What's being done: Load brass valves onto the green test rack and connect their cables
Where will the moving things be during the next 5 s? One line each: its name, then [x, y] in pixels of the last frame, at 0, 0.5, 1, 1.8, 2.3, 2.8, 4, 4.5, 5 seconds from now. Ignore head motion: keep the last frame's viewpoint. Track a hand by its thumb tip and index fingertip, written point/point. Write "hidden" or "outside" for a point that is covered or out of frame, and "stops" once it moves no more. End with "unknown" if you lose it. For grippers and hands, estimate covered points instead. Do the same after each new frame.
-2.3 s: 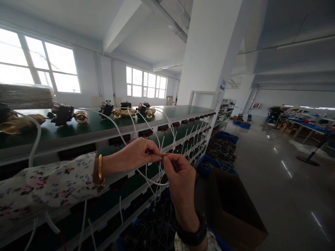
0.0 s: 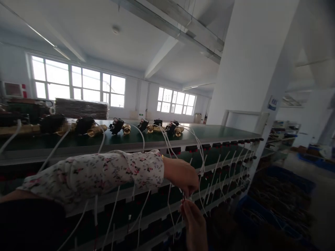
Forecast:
white valve cable: [169, 150] [163, 145] [173, 162] [170, 170] [186, 187] [205, 189] [184, 194] [183, 197] [166, 149]
left hand: [188, 193]/[185, 193] [196, 181]/[195, 184] [156, 135]/[159, 135] [171, 157]/[172, 158] [173, 161]/[179, 162] [173, 160]/[177, 160] [177, 167]/[178, 170] [176, 176]/[176, 177] [174, 179]/[175, 180]

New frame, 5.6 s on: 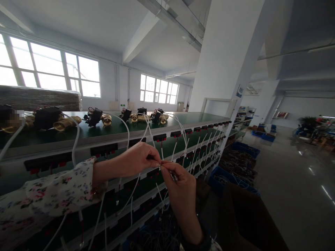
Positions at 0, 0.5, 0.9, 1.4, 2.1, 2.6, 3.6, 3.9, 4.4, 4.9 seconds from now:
white valve cable: [152, 138] [152, 179] stops
white valve cable: hidden [171, 181] [172, 183] [185, 168] [210, 176] [199, 169] [197, 168] [194, 170] [196, 170] [193, 168]
right hand: [162, 170]/[159, 169] [176, 174]/[176, 174] [178, 173]/[179, 170] [193, 188]/[189, 191] [250, 186]/[248, 187] [224, 164]/[221, 163] [205, 159]/[202, 156] [207, 156]/[205, 157] [205, 158]/[204, 158] [202, 161]/[200, 162]

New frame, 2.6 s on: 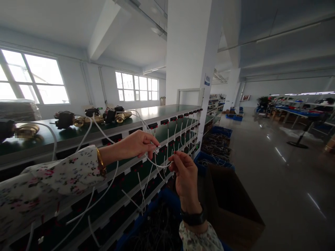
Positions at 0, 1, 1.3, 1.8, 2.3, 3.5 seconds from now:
white valve cable: [157, 165] [152, 166] [150, 168] [151, 168] [149, 166] hidden
left hand: [157, 148]/[160, 148] [154, 149]/[146, 153] [148, 145]/[153, 146] [145, 153]/[147, 154] [144, 158]/[145, 160] [97, 125]/[93, 114]
right hand: [175, 155]/[176, 154] [154, 155]/[150, 152] [157, 151]/[158, 151] [152, 154]/[151, 155] [149, 158]/[147, 160] unknown

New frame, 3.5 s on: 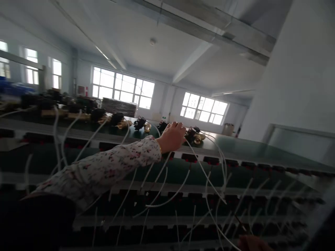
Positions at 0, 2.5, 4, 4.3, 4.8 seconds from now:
brass valve with black actuator: [181, 132] [165, 129] hidden hidden [217, 141]
left hand: [188, 141]/[187, 131] [170, 125]/[169, 125] [220, 149]/[216, 147] [237, 174]/[230, 170] unknown

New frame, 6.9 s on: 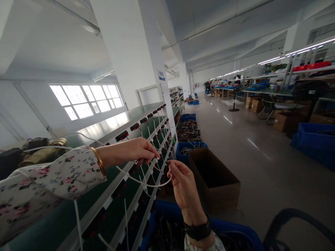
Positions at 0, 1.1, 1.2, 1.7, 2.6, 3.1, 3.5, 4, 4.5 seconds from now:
white valve cable: [144, 183] [144, 183] [143, 182] [146, 176] [145, 177] [143, 184] [145, 183] [143, 183] [141, 188]
left hand: [155, 158]/[160, 161] [162, 157]/[157, 161] [162, 159]/[156, 162] [160, 166]/[150, 170] [154, 165]/[151, 174] [149, 171]/[147, 176] [148, 172]/[147, 175] [147, 175]/[146, 179] [147, 176]/[147, 180]
right hand: [171, 164]/[170, 163] [165, 165]/[161, 160] [163, 165]/[159, 159] [161, 169]/[157, 164] [159, 171]/[158, 173] [154, 168]/[153, 171] [153, 171]/[151, 172] [152, 175]/[150, 175] [151, 176]/[151, 176]

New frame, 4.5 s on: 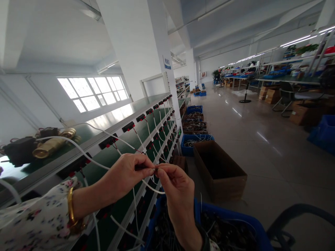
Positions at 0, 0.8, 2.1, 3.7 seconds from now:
white valve cable: [149, 187] [143, 200] [150, 188] [152, 192]
right hand: [159, 171]/[158, 171] [159, 174]/[156, 165] [158, 176]/[159, 177] [159, 178]/[158, 179]

